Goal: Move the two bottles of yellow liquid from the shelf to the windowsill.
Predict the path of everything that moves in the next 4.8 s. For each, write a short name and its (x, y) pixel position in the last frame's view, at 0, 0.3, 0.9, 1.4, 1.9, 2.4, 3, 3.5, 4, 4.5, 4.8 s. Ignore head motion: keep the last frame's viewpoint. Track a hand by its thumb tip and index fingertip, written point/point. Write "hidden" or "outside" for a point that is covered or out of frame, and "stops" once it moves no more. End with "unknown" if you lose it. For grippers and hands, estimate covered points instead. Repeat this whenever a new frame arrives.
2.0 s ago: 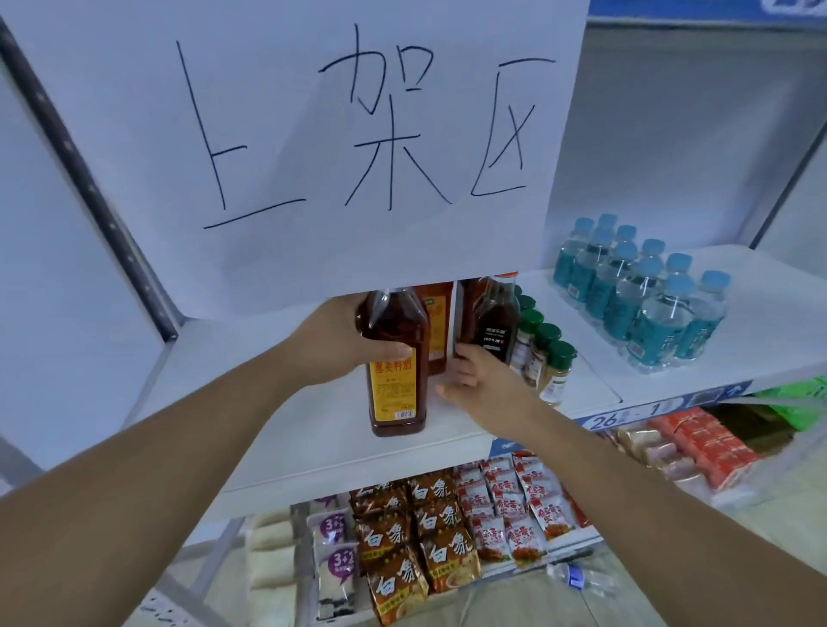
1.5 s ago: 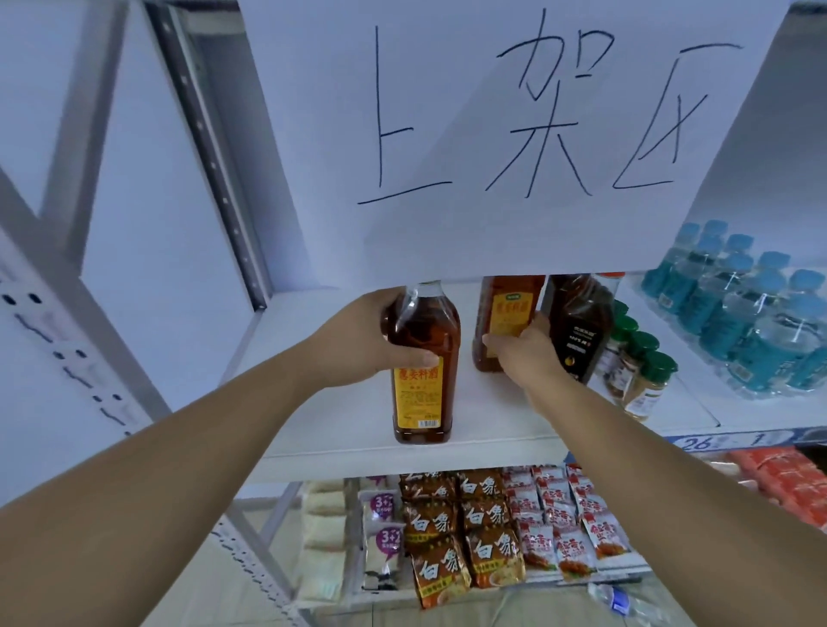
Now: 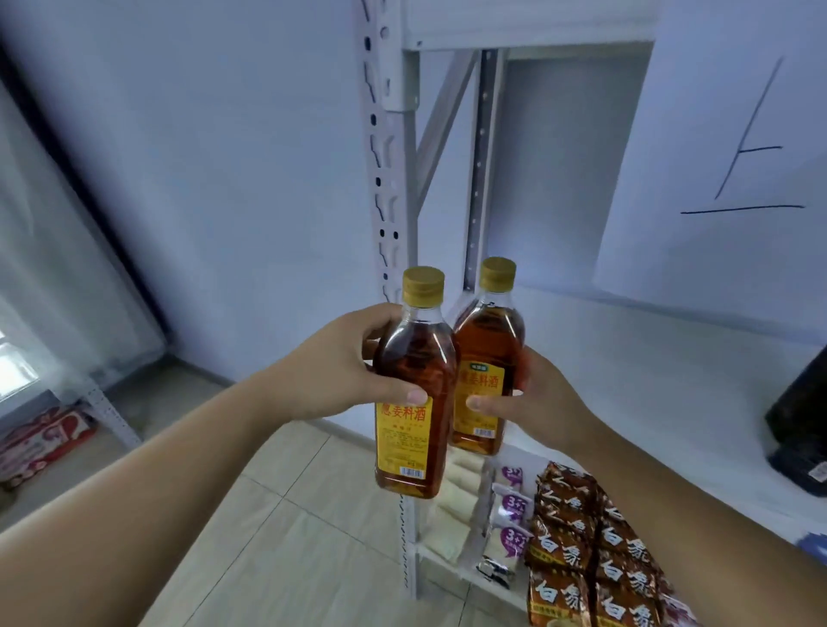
amber cooking wine bottle with yellow label and gold cap: (415, 394) (260, 396) outside outside outside outside outside outside outside outside outside
amber cooking wine bottle with yellow label and gold cap: (486, 365) (335, 352) (47, 350) outside outside outside outside outside outside outside outside
left hand: (419, 393)/(423, 335) (246, 396)/(260, 334) outside outside outside outside outside outside outside outside outside
right hand: (469, 402)/(478, 363) (326, 393)/(339, 348) (42, 388)/(68, 340) outside outside outside outside outside outside outside outside

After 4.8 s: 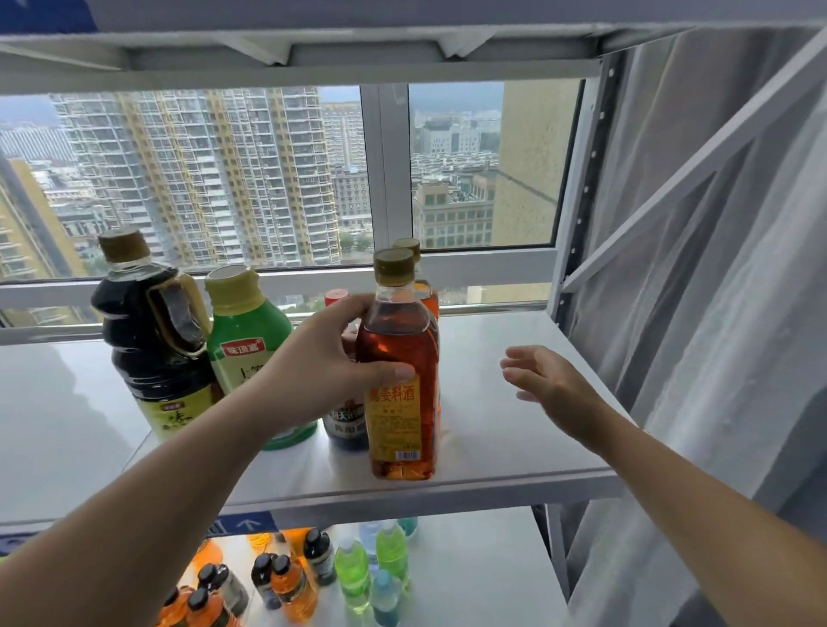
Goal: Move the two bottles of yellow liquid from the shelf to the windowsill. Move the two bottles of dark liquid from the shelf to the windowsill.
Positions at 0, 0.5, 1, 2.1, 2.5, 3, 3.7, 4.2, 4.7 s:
left hand: (405, 373)/(401, 311) (422, 369)/(411, 313) (424, 362)/(401, 304) (403, 616)/(391, 535) outside unknown
right hand: (505, 370)/(503, 354) (562, 408)/(550, 391) (527, 431)/(535, 404) (470, 612)/(483, 541) outside unknown

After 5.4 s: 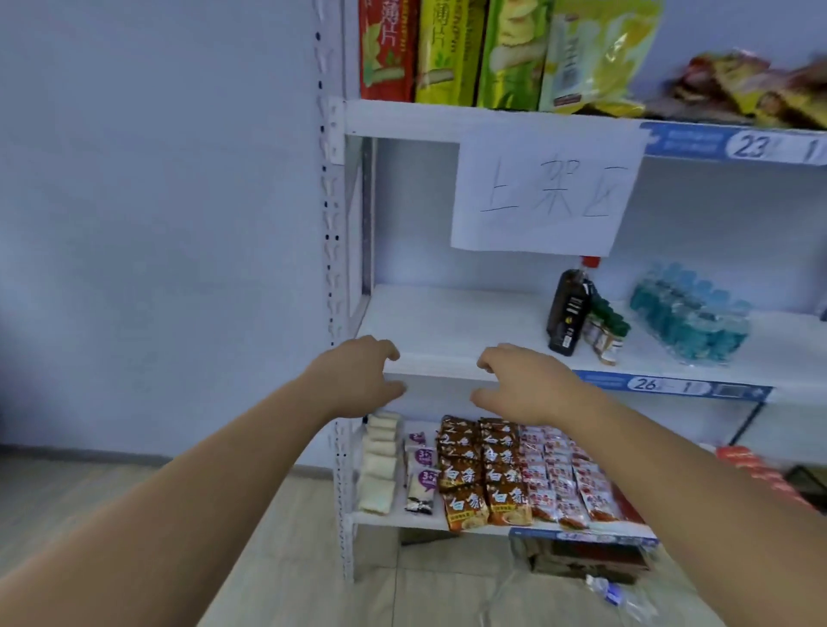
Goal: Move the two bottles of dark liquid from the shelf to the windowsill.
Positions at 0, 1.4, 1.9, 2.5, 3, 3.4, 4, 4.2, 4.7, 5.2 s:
dark bottle with black label and red cap: (572, 310) (593, 294) (591, 295) (553, 291) (445, 305) (271, 350) outside outside outside outside
dark bottle with black label and red cap: (558, 300) (558, 300) (558, 300) (540, 310) (451, 317) (331, 336) (81, 375) outside outside outside
left hand: (406, 380)/(398, 349) (587, 306)/(584, 275) (580, 312)/(581, 285) (537, 306)/(532, 291) (431, 318)/(426, 301) (265, 361)/(259, 338) outside outside outside outside
right hand: (469, 389)/(477, 358) (620, 300)/(623, 295) (586, 293)/(588, 267) (555, 295)/(556, 283) (463, 306)/(458, 291) (332, 331)/(322, 309) (67, 371)/(49, 341) outside outside outside

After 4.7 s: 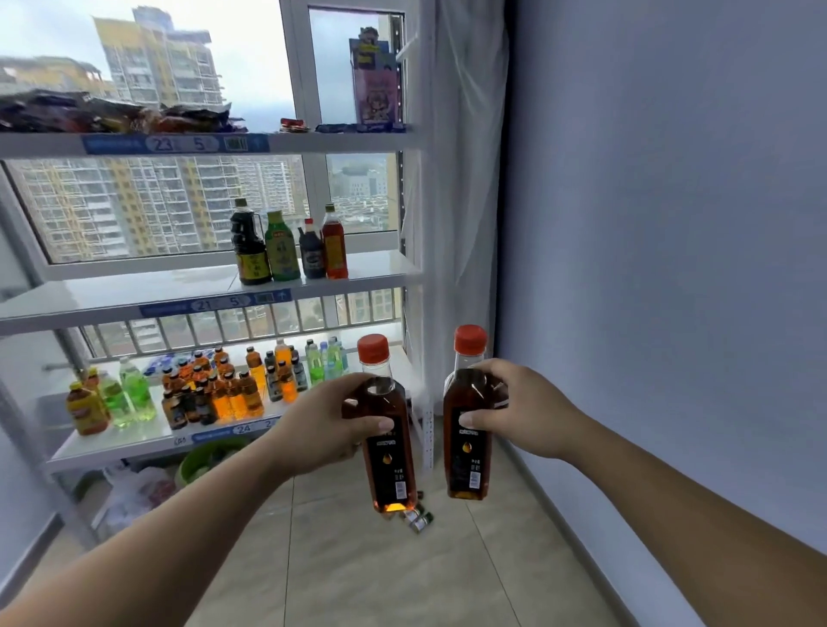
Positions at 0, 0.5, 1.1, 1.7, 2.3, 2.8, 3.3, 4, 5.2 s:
dark bottle with black label and red cap: (384, 432) (361, 345) (350, 297) (356, 255) (344, 238) (338, 236) (344, 237) (349, 238) (358, 247)
dark bottle with black label and red cap: (468, 420) (415, 342) (393, 289) (389, 252) (370, 240) (359, 247) (360, 244) (354, 226) (354, 226)
left hand: (389, 422)/(385, 385) (363, 333)/(364, 315) (349, 288)/(353, 273) (356, 249)/(357, 238) (345, 231)/(346, 220) (338, 230)/(339, 218) (345, 230)/(344, 219) (350, 231)/(350, 219) (356, 236)/(352, 220)
right hand: (461, 424)/(461, 378) (402, 337)/(410, 312) (384, 283)/(388, 266) (384, 245)/(385, 233) (366, 233)/(367, 221) (356, 238)/(355, 227) (356, 237)/(355, 226) (367, 231)/(369, 226) (360, 256)/(360, 245)

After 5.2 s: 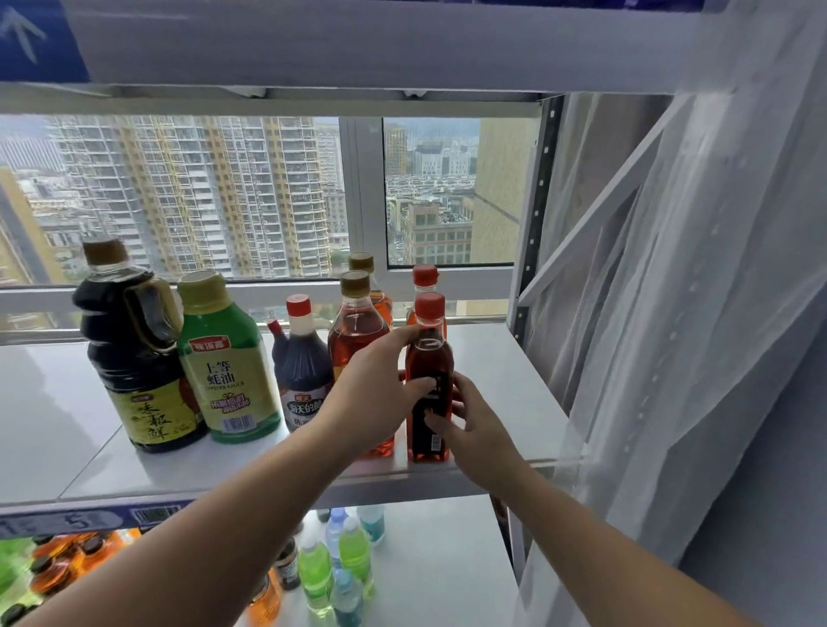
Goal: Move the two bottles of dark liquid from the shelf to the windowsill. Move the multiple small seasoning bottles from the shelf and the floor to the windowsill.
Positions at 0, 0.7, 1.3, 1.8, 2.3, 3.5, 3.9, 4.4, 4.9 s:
left hand: (428, 374)/(421, 318) (405, 445)/(406, 435) (426, 574)/(423, 568) outside unknown
right hand: (433, 415)/(436, 378) (437, 416)/(453, 388) (521, 523)/(521, 500) outside unknown

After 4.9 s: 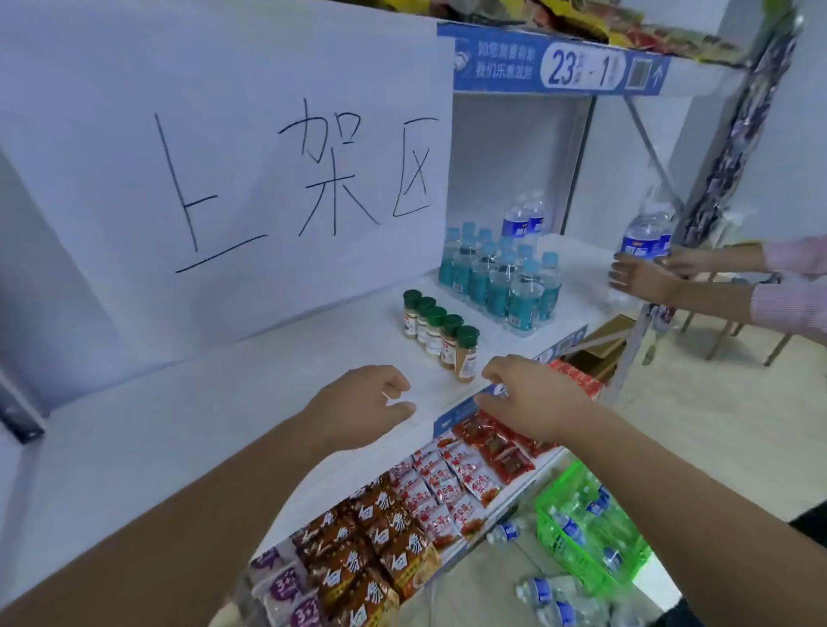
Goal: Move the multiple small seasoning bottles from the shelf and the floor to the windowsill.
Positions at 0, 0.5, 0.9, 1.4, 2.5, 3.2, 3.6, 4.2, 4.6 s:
small seasoning jar with green cap: (451, 343) (451, 343) (445, 344) (399, 346) hidden hidden hidden hidden hidden
small seasoning jar with green cap: (465, 354) (465, 354) (464, 353) (427, 361) hidden hidden hidden hidden hidden
left hand: (414, 402)/(407, 385) (455, 332)/(455, 297) (453, 331)/(450, 314) (409, 329)/(395, 319) unknown
right hand: (478, 392)/(483, 373) (469, 341)/(480, 323) (461, 343)/(467, 338) (417, 349)/(429, 347) unknown

